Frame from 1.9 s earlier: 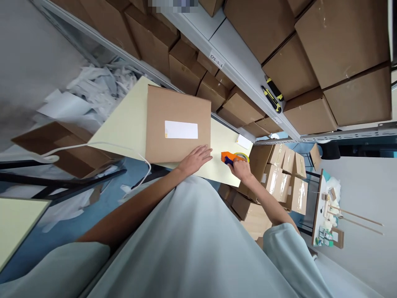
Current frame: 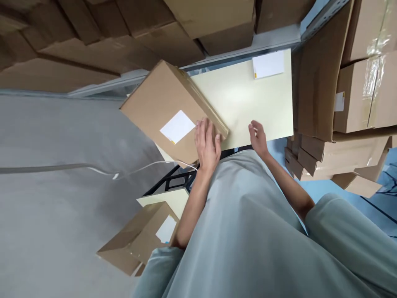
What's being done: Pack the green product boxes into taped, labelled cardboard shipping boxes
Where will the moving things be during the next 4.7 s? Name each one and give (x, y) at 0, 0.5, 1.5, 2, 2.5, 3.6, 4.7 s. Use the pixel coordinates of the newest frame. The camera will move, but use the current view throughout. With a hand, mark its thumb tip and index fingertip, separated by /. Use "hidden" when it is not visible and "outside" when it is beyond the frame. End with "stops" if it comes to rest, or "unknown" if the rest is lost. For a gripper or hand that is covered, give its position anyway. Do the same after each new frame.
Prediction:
taped cardboard shipping box: (174, 114) (180, 114) (171, 120) (175, 125) (164, 145) (191, 131) (188, 125)
left hand: (218, 136)/(213, 122) (221, 133)/(213, 119) (217, 135)/(213, 118) (172, 158)/(170, 153) (149, 165)/(155, 162) (209, 118)/(195, 101) (262, 88)/(260, 76)
right hand: (249, 123)/(248, 119) (218, 125)/(223, 123) (210, 120)/(214, 114) (209, 143)/(214, 130) (185, 112)/(201, 94) (264, 104)/(265, 95) (268, 53)/(264, 58)

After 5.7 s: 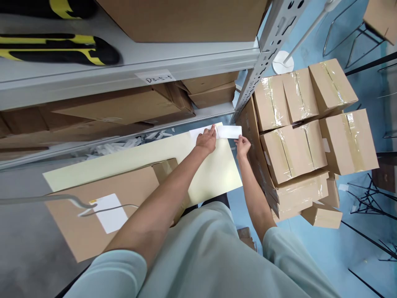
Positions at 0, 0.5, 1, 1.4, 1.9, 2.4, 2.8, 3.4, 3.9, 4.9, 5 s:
white adhesive label: (230, 132) (246, 168) (115, 242) outside outside outside outside outside outside outside outside
left hand: (213, 145)/(216, 130) (220, 160)/(219, 144) outside/(117, 251) outside unknown
right hand: (242, 135)/(238, 137) (253, 171)/(248, 173) (88, 288)/(87, 279) outside outside outside outside outside outside outside outside

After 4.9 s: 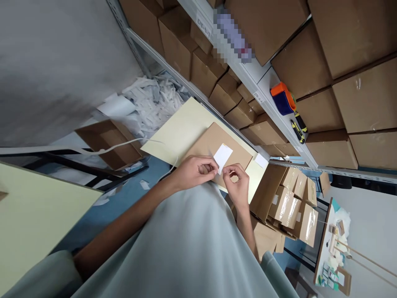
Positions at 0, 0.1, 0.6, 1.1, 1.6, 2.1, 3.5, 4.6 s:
white adhesive label: (222, 171) (216, 161) (238, 162) (235, 168) (242, 174) (243, 174) (242, 167) (220, 170)
label backing paper: hidden (207, 153) (128, 83) outside hidden hidden hidden hidden
left hand: (218, 172)/(216, 174) (213, 169)/(211, 170) (137, 84)/(140, 85) (201, 115)/(196, 113) (235, 169)/(220, 165) (245, 176)/(237, 152) (243, 167)/(232, 167) (216, 168)/(211, 158)
right hand: (224, 169)/(222, 173) (227, 169)/(225, 172) (248, 174)/(245, 178) (250, 177)/(246, 182) (253, 180)/(249, 187) (254, 180)/(251, 184) (233, 183)/(229, 188) (229, 180)/(226, 183)

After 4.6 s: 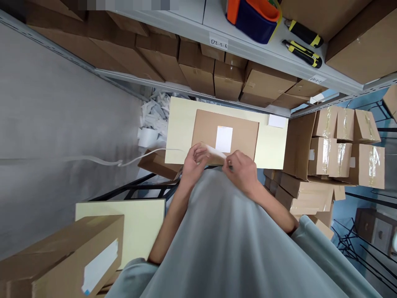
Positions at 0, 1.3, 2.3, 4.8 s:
taped cardboard shipping box: (225, 139) (225, 139) (225, 139) (270, 222)
white adhesive label: (216, 154) (224, 140) (222, 139) hidden
left hand: (210, 155)/(205, 146) (216, 139)/(216, 143) (221, 146)/(222, 132) (266, 225)/(258, 199)
right hand: (227, 161)/(226, 165) (232, 142)/(230, 145) (220, 148)/(220, 133) (310, 281)/(310, 256)

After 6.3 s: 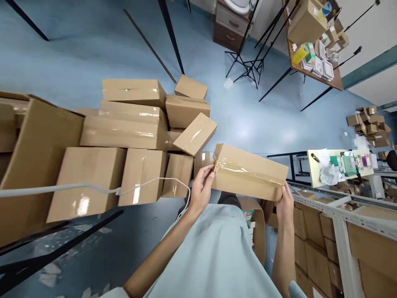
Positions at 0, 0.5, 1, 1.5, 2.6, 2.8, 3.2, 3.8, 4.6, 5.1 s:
taped cardboard shipping box: (250, 172) (277, 113) (255, 59) (229, 16) outside outside outside outside outside outside
left hand: (213, 173)/(213, 166) (255, 107)/(249, 106) (234, 63)/(227, 66) (214, 25)/(209, 30) (204, 7)/(201, 17) (195, 5)/(193, 16) outside/(144, 4) unknown
right hand: (282, 186)/(283, 178) (299, 118)/(296, 118) (276, 48)/(272, 50) outside/(241, 1) outside outside outside outside outside outside

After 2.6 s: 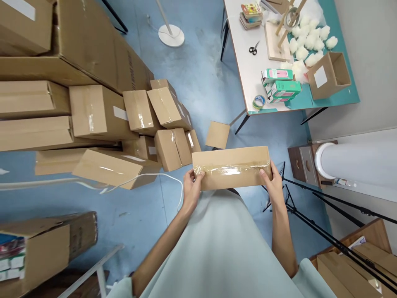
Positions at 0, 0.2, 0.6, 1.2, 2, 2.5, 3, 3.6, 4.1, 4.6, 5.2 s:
taped cardboard shipping box: (231, 168) (225, 157) (195, 110) (176, 73) (136, 3) (112, 35) (121, 65) stops
white adhesive label: hidden hidden (186, 89) (154, 45) outside (97, 32) hidden hidden hidden hidden hidden
left hand: (202, 171)/(197, 169) (195, 161)/(191, 160) (162, 118)/(159, 119) unknown
right hand: (260, 169)/(267, 157) (253, 156)/(260, 145) (221, 99)/(230, 96) (191, 49)/(203, 49) outside (107, 9)/(111, 13) unknown

